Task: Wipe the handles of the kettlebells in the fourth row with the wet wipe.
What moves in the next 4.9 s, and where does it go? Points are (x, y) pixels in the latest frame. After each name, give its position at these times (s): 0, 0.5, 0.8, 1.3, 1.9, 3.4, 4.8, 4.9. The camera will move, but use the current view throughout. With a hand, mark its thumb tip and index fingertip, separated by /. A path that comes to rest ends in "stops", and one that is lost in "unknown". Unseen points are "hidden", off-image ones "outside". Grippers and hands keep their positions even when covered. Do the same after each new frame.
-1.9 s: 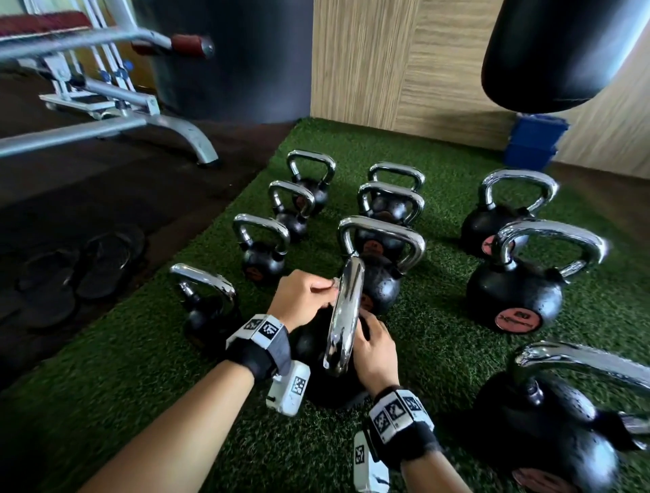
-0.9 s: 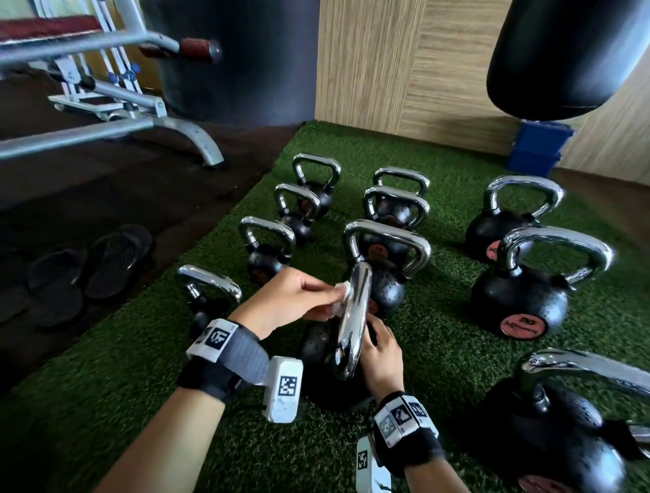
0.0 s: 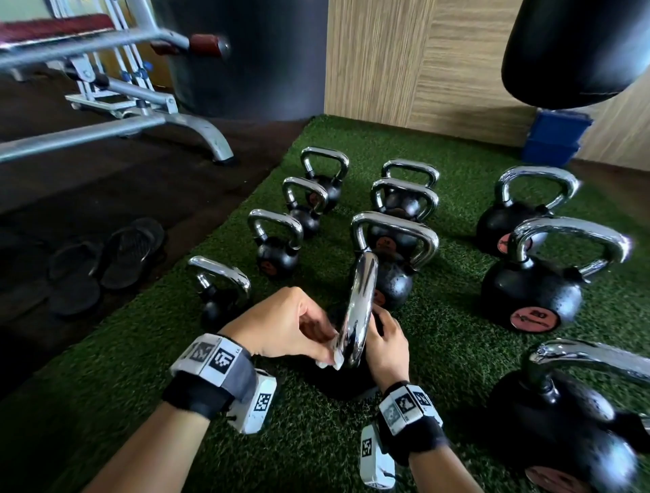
white wet wipe: (334, 355) (330, 295) (347, 267) (374, 276) (377, 294) (350, 326) (349, 337) (348, 337)
left hand: (338, 360)/(339, 343) (325, 305)/(327, 284) (332, 270)/(339, 257) (338, 284)/(375, 260) (370, 363)/(362, 305) (361, 373)/(363, 305) (361, 379)/(357, 311) (361, 379)/(356, 311)
right hand: (366, 313)/(367, 304) (390, 289)/(388, 279) (350, 284)/(359, 258) (380, 277)/(380, 267) (376, 292)/(381, 288) (353, 330)/(357, 309) (344, 341)/(330, 335) (341, 341)/(330, 333)

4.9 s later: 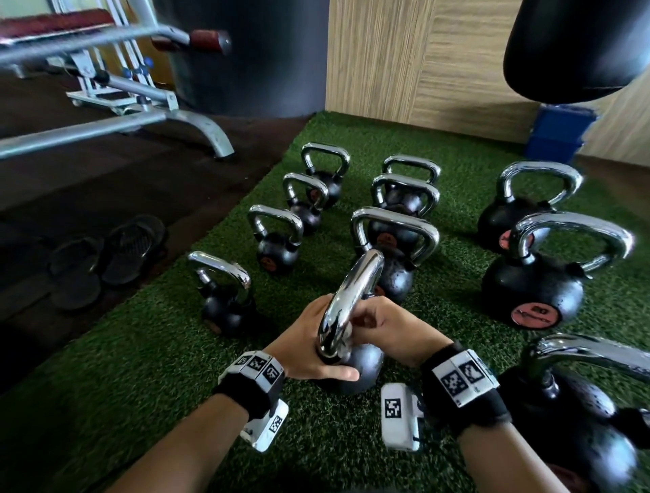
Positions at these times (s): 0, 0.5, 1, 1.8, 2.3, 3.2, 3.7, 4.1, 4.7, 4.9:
white wet wipe: (347, 331) (361, 305) (360, 282) (355, 272) (385, 277) (396, 317) (447, 325) outside outside outside
left hand: (360, 373)/(355, 306) (357, 372)/(355, 296) (358, 372)/(350, 290) (356, 372)/(355, 291) (357, 348)/(353, 271) (304, 288)/(355, 267) (408, 323)/(442, 265) (536, 411)/(515, 340) (586, 407)/(579, 374) (586, 408)/(577, 375)
right hand: (340, 336)/(329, 327) (353, 309)/(342, 293) (365, 290)/(380, 277) (369, 286)/(364, 293) (377, 276)/(386, 247) (389, 309)/(397, 308) (437, 327)/(468, 303) outside outside outside

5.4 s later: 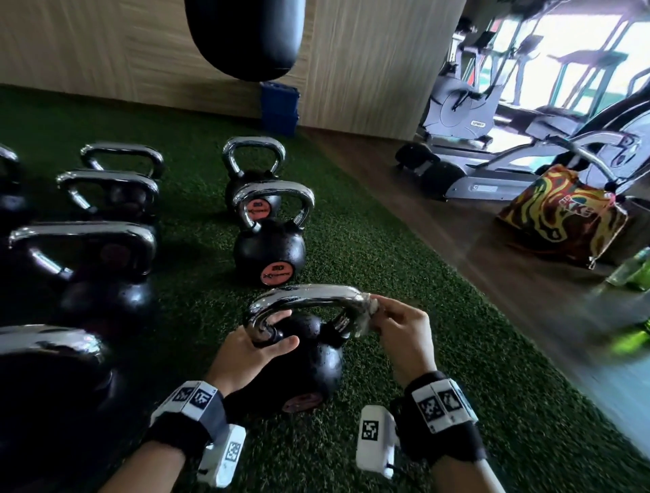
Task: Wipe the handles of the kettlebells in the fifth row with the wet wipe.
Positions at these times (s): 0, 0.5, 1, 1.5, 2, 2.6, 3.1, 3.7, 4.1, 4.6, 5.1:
white wet wipe: (366, 313) (348, 366) (315, 307) (329, 284) (312, 284) (245, 308) (246, 332) (290, 292) (293, 290) (297, 269) (300, 321)
left hand: (296, 342)/(293, 312) (236, 330)/(259, 307) (298, 294)/(313, 282) (323, 280)/(322, 260) (307, 294)/(309, 277) (240, 318)/(237, 299) (259, 336)/(250, 328) (294, 289)/(291, 285) (292, 290)/(287, 279) (295, 268)/(292, 259) (305, 310)/(300, 306)
right hand: (370, 312)/(366, 297) (345, 359)/(340, 353) (319, 308)/(343, 278) (325, 337)/(341, 311) (326, 331)/(337, 328) (325, 331)/(336, 324) (321, 340)/(331, 320) (328, 360)/(315, 364) (309, 328)/(310, 324) stops

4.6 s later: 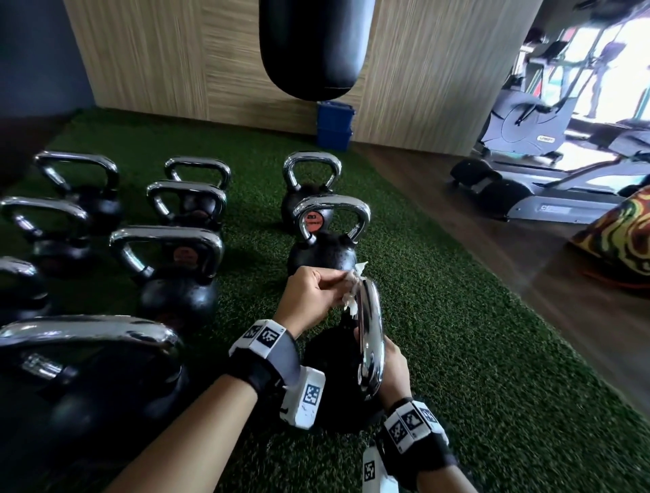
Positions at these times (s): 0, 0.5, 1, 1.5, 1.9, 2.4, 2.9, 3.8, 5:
white wet wipe: (353, 284) (358, 338) (352, 380) (342, 370) (337, 324) (371, 311) (398, 330) (386, 305) (361, 356)
left hand: (352, 283)/(348, 273) (364, 327)/(358, 323) (358, 383)/(358, 362) (346, 371)/(351, 362) (332, 320)/(341, 314) (336, 343)/(345, 305) (369, 395)/(347, 321) (348, 418)/(354, 324) (347, 413)/(352, 332)
right hand: (362, 346)/(363, 339) (360, 344)/(361, 339) (356, 346)/(363, 338) (364, 336)/(367, 331) (349, 340)/(349, 302) (374, 322)/(379, 296) (394, 328)/(404, 322) (379, 306)/(387, 289) (349, 375)/(359, 355)

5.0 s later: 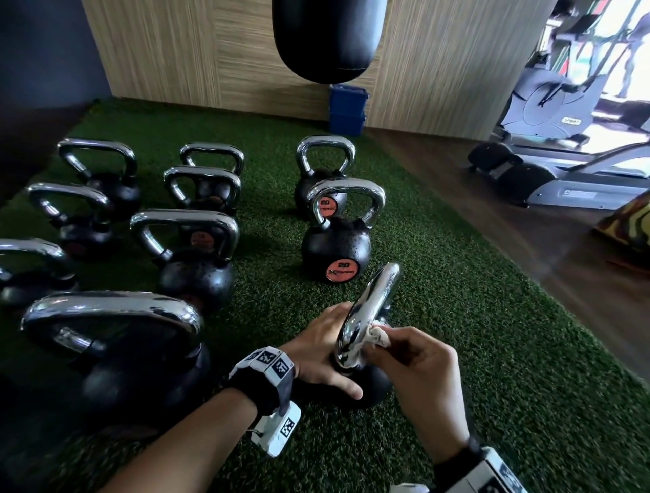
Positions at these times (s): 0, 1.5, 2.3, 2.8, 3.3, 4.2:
white wet wipe: (377, 335) (374, 328) (370, 283) (366, 291) (399, 284) (412, 323)
left hand: (362, 392)/(366, 315) (363, 393)/(368, 319) (359, 391)/(355, 301) (343, 394)/(362, 304) (371, 326)/(371, 278) (345, 336)/(374, 278)
right hand: (365, 354)/(374, 334) (370, 328)/(355, 315) (394, 288)/(396, 289) (392, 304)/(403, 284) (396, 285)/(379, 255) (411, 313)/(416, 299)

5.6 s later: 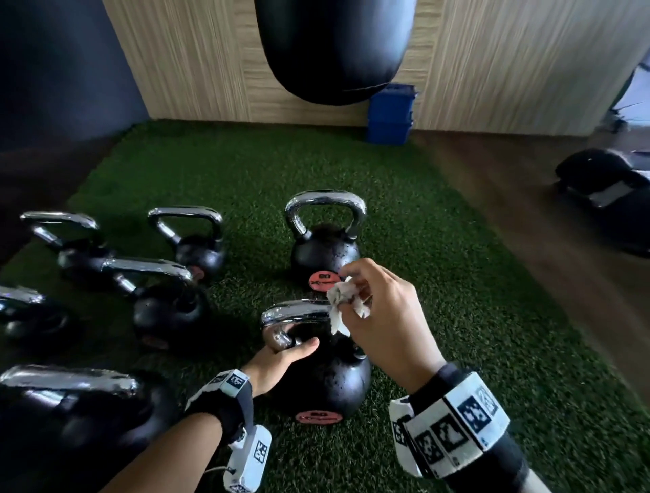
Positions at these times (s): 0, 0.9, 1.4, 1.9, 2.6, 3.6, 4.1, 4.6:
white wet wipe: (344, 304) (380, 325) (384, 343) (395, 336) (325, 328) (294, 302) (259, 311) (269, 342)
left hand: (321, 340)/(316, 331) (316, 343)/(309, 347) (317, 342)/(312, 341) (299, 376)/(293, 350) (326, 306)/(337, 287) (289, 307)/(292, 278) (252, 325)/(256, 297) (280, 344)/(282, 338)
right hand: (347, 303)/(338, 278) (382, 319)/(377, 303) (386, 346)/(378, 333) (393, 334)/(388, 319) (327, 319)/(351, 301) (342, 354)/(347, 345) (342, 356)/(347, 344) (339, 361)/(346, 346)

